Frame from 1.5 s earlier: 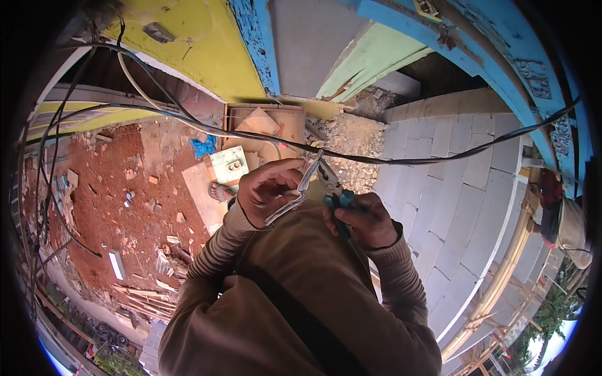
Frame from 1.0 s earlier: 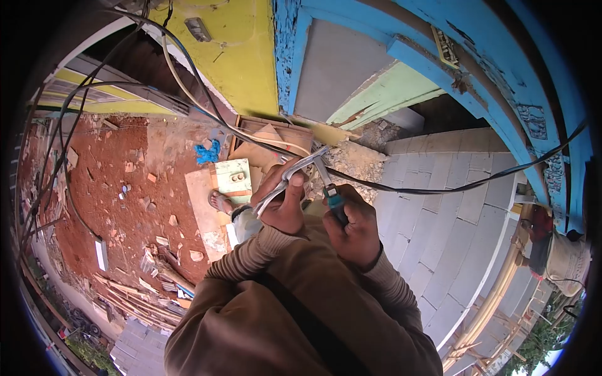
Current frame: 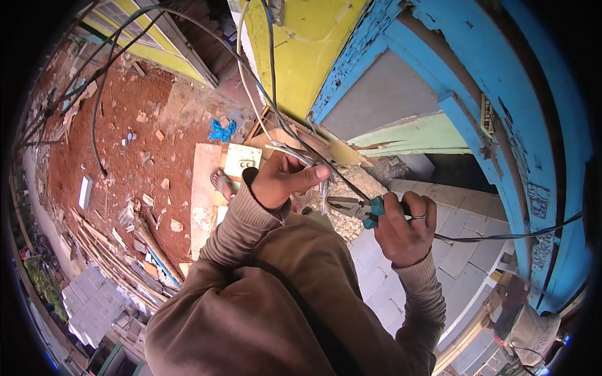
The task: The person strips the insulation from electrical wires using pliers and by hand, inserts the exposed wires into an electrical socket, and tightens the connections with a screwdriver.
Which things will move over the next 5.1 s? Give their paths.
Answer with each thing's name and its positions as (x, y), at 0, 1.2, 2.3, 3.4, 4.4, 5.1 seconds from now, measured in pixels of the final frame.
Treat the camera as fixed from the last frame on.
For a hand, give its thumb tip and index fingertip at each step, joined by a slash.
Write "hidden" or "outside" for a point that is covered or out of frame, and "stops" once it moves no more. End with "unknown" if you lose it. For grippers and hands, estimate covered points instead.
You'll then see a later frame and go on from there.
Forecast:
teal-handled pliers: (366, 211) (352, 203) (401, 205) (331, 131) (395, 118) (348, 185)
short white cable with blue and black wires: (313, 165) (314, 168) (301, 151) (325, 164) (311, 150) (315, 143)
left hand: (318, 166)/(307, 178) (329, 182)/(323, 179) (326, 160)/(323, 159) (344, 188)/(331, 179) (326, 154)/(328, 150) (329, 145)/(328, 139)
right hand: (384, 218)/(390, 213) (340, 216)/(335, 216) (384, 210)/(384, 204) (326, 154)/(328, 151) (375, 144)/(374, 133) (340, 220)/(339, 211)

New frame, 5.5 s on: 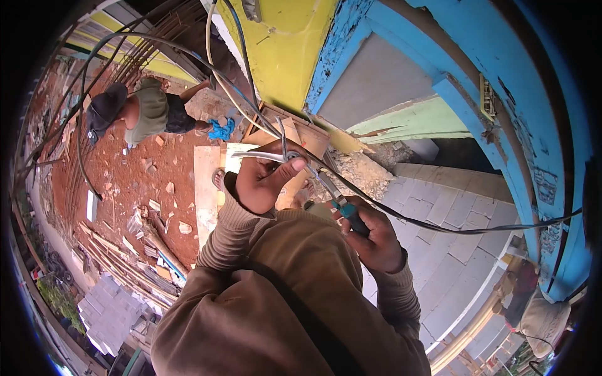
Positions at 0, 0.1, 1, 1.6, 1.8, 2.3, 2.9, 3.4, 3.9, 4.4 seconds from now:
teal-handled pliers: (343, 204) (345, 207) (337, 219) (346, 202) (339, 199) (339, 205) (349, 202) (311, 249) (340, 208) (337, 206)
short white cable with blue and black wires: (286, 159) (285, 161) (285, 167) (270, 163) (278, 165) (289, 185) (286, 176) (272, 177) (285, 188) (297, 198)
left hand: (301, 161)/(303, 159) (301, 166)/(304, 165) (302, 174)/(306, 172) (288, 160)/(291, 158) (293, 159)/(294, 157) (309, 178)/(305, 169) (301, 170)/(301, 164) (290, 171)/(288, 163) (303, 181)/(301, 176) (312, 191)/(309, 184)
right hand: (347, 227)/(341, 220) (350, 233)/(349, 227) (357, 246)/(351, 244) (341, 237)/(334, 220) (336, 246)/(325, 219) (329, 245)/(319, 222) (355, 226)/(358, 215) (316, 269)/(310, 255) (328, 233)/(318, 213) (325, 237)/(312, 210)

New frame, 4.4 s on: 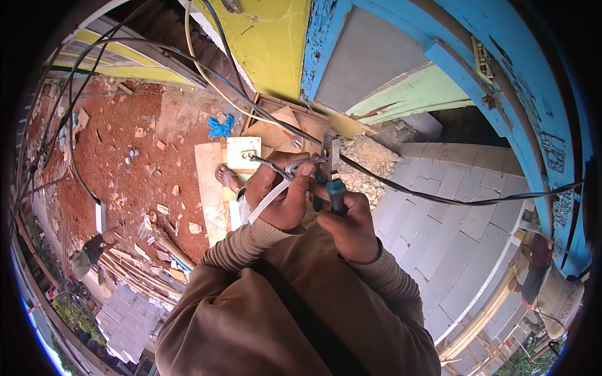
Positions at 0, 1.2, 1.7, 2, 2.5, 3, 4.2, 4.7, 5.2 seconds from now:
teal-handled pliers: (334, 181) (335, 183) (341, 183) (343, 180) (342, 177) (375, 173) (347, 177) (351, 175) (374, 167)
short white cable with blue and black wires: (289, 176) (285, 181) (284, 181) (287, 177) (289, 177) (263, 174) (292, 175) (299, 179) (273, 166)
left hand: (303, 166)/(300, 160) (314, 172)/(298, 164) (332, 195)/(308, 162) (335, 196)/(310, 180) (335, 187)/(307, 181) (316, 169)/(284, 179) (339, 199)/(323, 170) (347, 188)/(322, 172) (326, 167)/(292, 166)
right hand: (324, 216)/(307, 188) (320, 213)/(311, 196) (328, 214)/(325, 211) (333, 212)/(332, 212) (330, 205)/(327, 198) (349, 193)/(349, 163) (337, 209)/(325, 196) (333, 201)/(324, 191) (357, 201)/(348, 163)

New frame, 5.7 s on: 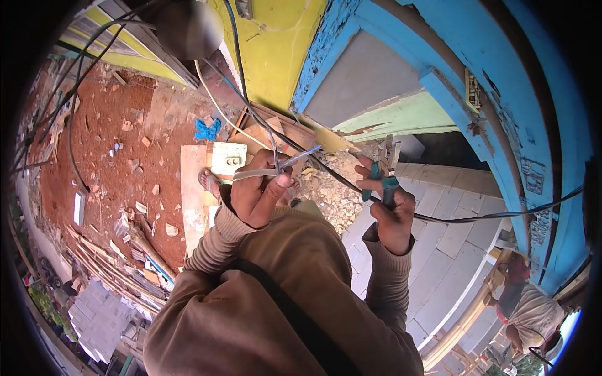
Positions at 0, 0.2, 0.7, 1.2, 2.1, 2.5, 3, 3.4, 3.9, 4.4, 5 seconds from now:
teal-handled pliers: (388, 176) (402, 168) (343, 167) (322, 169) (326, 186) (327, 191) (333, 181) (328, 186) (329, 196) (335, 197) (508, 199)
short white cable with blue and black wires: (278, 170) (276, 170) (265, 172) (269, 173) (269, 186) (263, 185) (270, 176) (263, 182) (267, 189) (271, 185) (151, 155)
left hand: (287, 178)/(283, 166) (280, 177)/(278, 167) (264, 173)/(276, 186) (267, 176)/(276, 188) (285, 177)/(269, 200) (280, 181)/(273, 203) (288, 174)/(286, 201) (281, 180)/(281, 199) (287, 187)/(274, 205) (290, 184)/(279, 201) (198, 141)/(198, 174)
right hand: (375, 209)/(362, 184) (390, 196)/(379, 166) (356, 189)/(331, 165) (330, 192)/(316, 187) (337, 206)/(311, 198) (340, 225)/(318, 212) (345, 209)/(329, 206) (340, 212)/(322, 199) (338, 229)/(324, 228) (340, 236)/(332, 234) (505, 200)/(506, 202)

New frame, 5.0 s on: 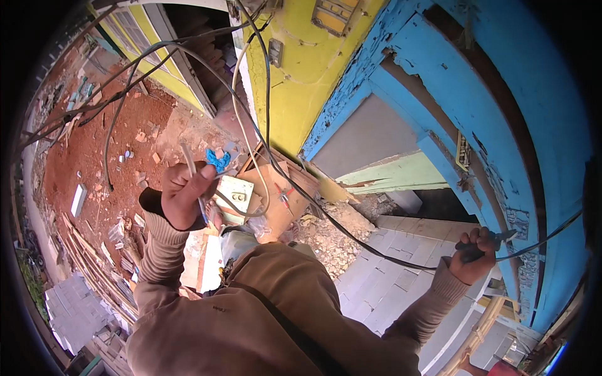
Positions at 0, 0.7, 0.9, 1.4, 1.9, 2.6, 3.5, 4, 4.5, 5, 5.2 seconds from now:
teal-handled pliers: (484, 244) (348, 228) (337, 231) (331, 232) (331, 234) (327, 231) (327, 228) (330, 231) (342, 227) (351, 225) (352, 219)
short white cable with blue and black wires: (196, 179) (280, 204) (278, 210) (278, 208) (279, 210) (282, 213) (285, 218) (288, 220) (294, 215) (299, 208) (310, 202)
left hand: (238, 178)/(231, 204) (296, 204)/(293, 216) (294, 205)/(284, 224) (295, 207)/(284, 226) (294, 207)/(284, 232) (298, 211)/(288, 234) (299, 215)/(305, 229) (302, 221)/(290, 238) (310, 219)/(307, 225) (318, 213)/(316, 217) (326, 206)/(320, 217)
right hand: (482, 246)/(483, 247) (344, 244)/(338, 238) (339, 245)/(332, 236) (332, 248)/(328, 240) (332, 248)/(322, 240) (330, 246)/(328, 241) (323, 242)/(321, 231) (327, 253)/(314, 248) (333, 247)/(333, 248) (344, 246)/(342, 242) (338, 244)/(335, 236)

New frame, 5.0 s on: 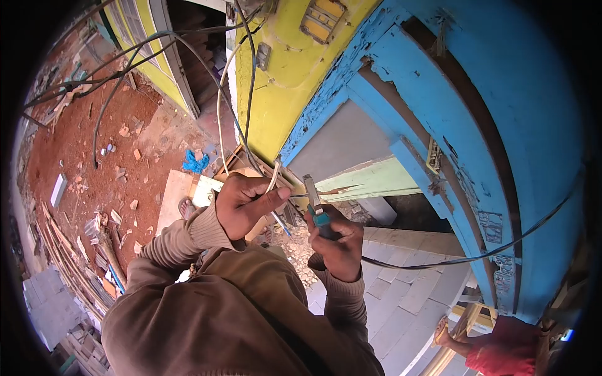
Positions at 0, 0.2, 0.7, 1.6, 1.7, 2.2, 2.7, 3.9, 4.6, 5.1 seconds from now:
teal-handled pliers: (319, 212) (320, 206) (323, 198) (319, 192) (317, 190) (321, 191) (323, 203) (320, 198) (320, 198) (334, 201)
short white cable with blue and black wires: (270, 190) (280, 185) (281, 177) (279, 166) (279, 166) (284, 167) (287, 177) (278, 175) (282, 175) (292, 170)
left hand: (287, 194)/(286, 200) (294, 189)/(289, 201) (298, 175)/(286, 199) (294, 164)/(278, 193) (295, 165)/(279, 194) (296, 166)/(279, 194) (302, 181)/(297, 200) (291, 173)/(283, 199) (297, 175)/(304, 195) (308, 175)/(291, 199)
right hand: (312, 233)/(310, 229) (306, 230)/(303, 222) (322, 226)/(305, 204) (315, 215)/(301, 194) (315, 213)/(302, 192) (313, 215)/(306, 208) (312, 226)/(309, 229) (308, 212)/(308, 202) (313, 211)/(310, 202) (321, 212)/(323, 212)

